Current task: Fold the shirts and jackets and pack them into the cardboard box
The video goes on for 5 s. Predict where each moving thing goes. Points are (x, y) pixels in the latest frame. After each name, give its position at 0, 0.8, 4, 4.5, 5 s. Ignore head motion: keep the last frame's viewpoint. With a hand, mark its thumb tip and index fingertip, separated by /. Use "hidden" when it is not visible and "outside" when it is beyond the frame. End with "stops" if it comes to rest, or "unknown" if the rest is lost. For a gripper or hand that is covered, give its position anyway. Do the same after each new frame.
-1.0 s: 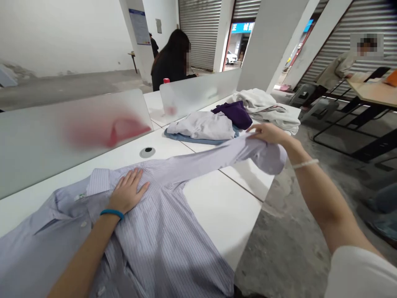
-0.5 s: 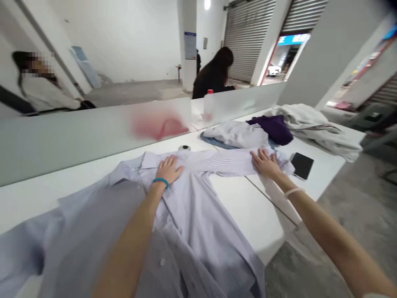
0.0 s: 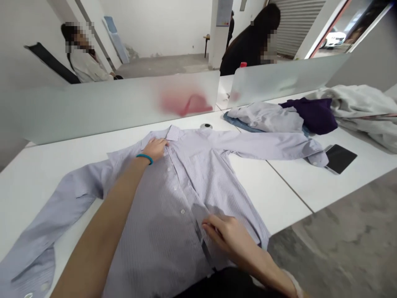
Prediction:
lavender striped button-up shirt: (174, 199) (179, 197) (176, 196) (174, 195) (170, 186)
left hand: (162, 147)/(168, 146) (167, 145)/(168, 144) (167, 142)/(164, 142) (166, 140)/(163, 141) (167, 141)/(160, 133)
right hand: (207, 225)/(205, 228) (201, 258)/(206, 258) outside/(205, 266) unknown

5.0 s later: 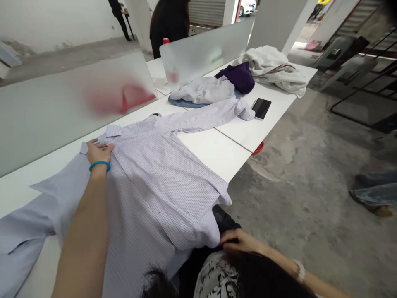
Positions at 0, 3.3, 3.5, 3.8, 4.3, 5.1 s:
lavender striped button-up shirt: (140, 189) (135, 222) (144, 216) (145, 205) (153, 197) (153, 196)
left hand: (114, 147)/(101, 142) (36, 151)/(44, 133) (114, 190)/(119, 176) (86, 212)/(80, 208) (78, 222)/(75, 219) (77, 218)/(69, 219)

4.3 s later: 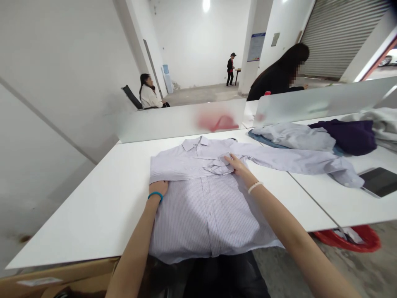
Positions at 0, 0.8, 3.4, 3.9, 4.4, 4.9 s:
left hand: (167, 178)/(164, 176) (168, 175)/(163, 174) (188, 160)/(185, 153) (173, 167)/(172, 160) (172, 166)/(170, 160) (185, 168)/(182, 162)
right hand: (224, 158)/(224, 154) (225, 164)/(226, 161) (191, 184)/(185, 180) (236, 156)/(233, 154) (241, 160)/(241, 164) (225, 162)/(224, 158)

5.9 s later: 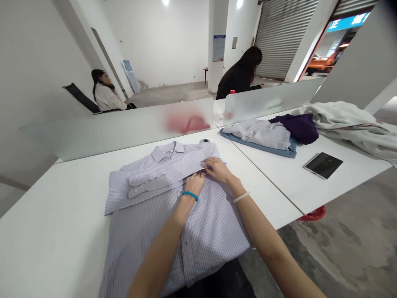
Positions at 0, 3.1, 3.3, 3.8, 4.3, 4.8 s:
lavender striped button-up shirt: (180, 214) (169, 182) (169, 181) (174, 192) (178, 219) (180, 219)
right hand: (206, 169)/(204, 169) (200, 146)/(195, 149) (194, 165)/(195, 158) (202, 174)/(203, 165) (213, 195)/(214, 181) (199, 237)/(192, 218)

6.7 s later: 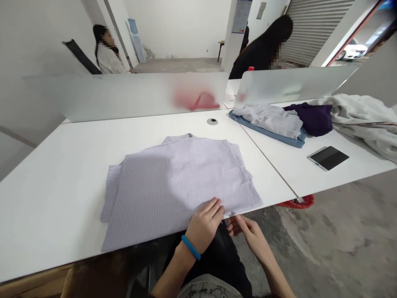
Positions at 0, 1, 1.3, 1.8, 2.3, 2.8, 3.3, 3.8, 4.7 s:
lavender striped button-up shirt: (181, 185) (181, 183) (181, 182) (153, 180) (145, 190) (145, 191) (146, 190) (144, 193) (144, 193)
left hand: (222, 217)/(225, 207) (172, 198)/(171, 185) (154, 199)/(153, 184) (84, 207)/(106, 191) (99, 206)/(103, 193) (106, 206)/(101, 194) (159, 179)/(161, 167) (135, 160)/(126, 150) (176, 145)/(173, 139)
right hand: (236, 214)/(227, 223) (246, 184)/(242, 182) (247, 179)/(245, 176) (110, 213)/(109, 186) (99, 256)/(93, 228) (153, 216)/(153, 195) stops

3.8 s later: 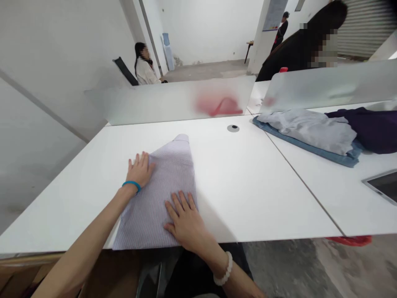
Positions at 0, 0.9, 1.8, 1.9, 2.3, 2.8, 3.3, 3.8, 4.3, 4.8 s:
lavender striped button-up shirt: (159, 196) (160, 195) (159, 198) (160, 201) (160, 199) (171, 213) (178, 218) (165, 228) outside outside
left hand: (155, 163)/(149, 153) (193, 151)/(191, 144) (187, 144)/(186, 136) (180, 148)/(177, 139) (146, 166)/(137, 163) (159, 175)/(157, 171) (167, 179)/(166, 174) (137, 190)/(139, 184) outside outside
right hand: (164, 226)/(166, 202) (165, 223)/(165, 200) (177, 246)/(169, 234) (197, 250)/(185, 241) (195, 247)/(195, 222) (208, 278)/(200, 253) (205, 258)/(202, 248) (199, 261)/(210, 226) outside outside

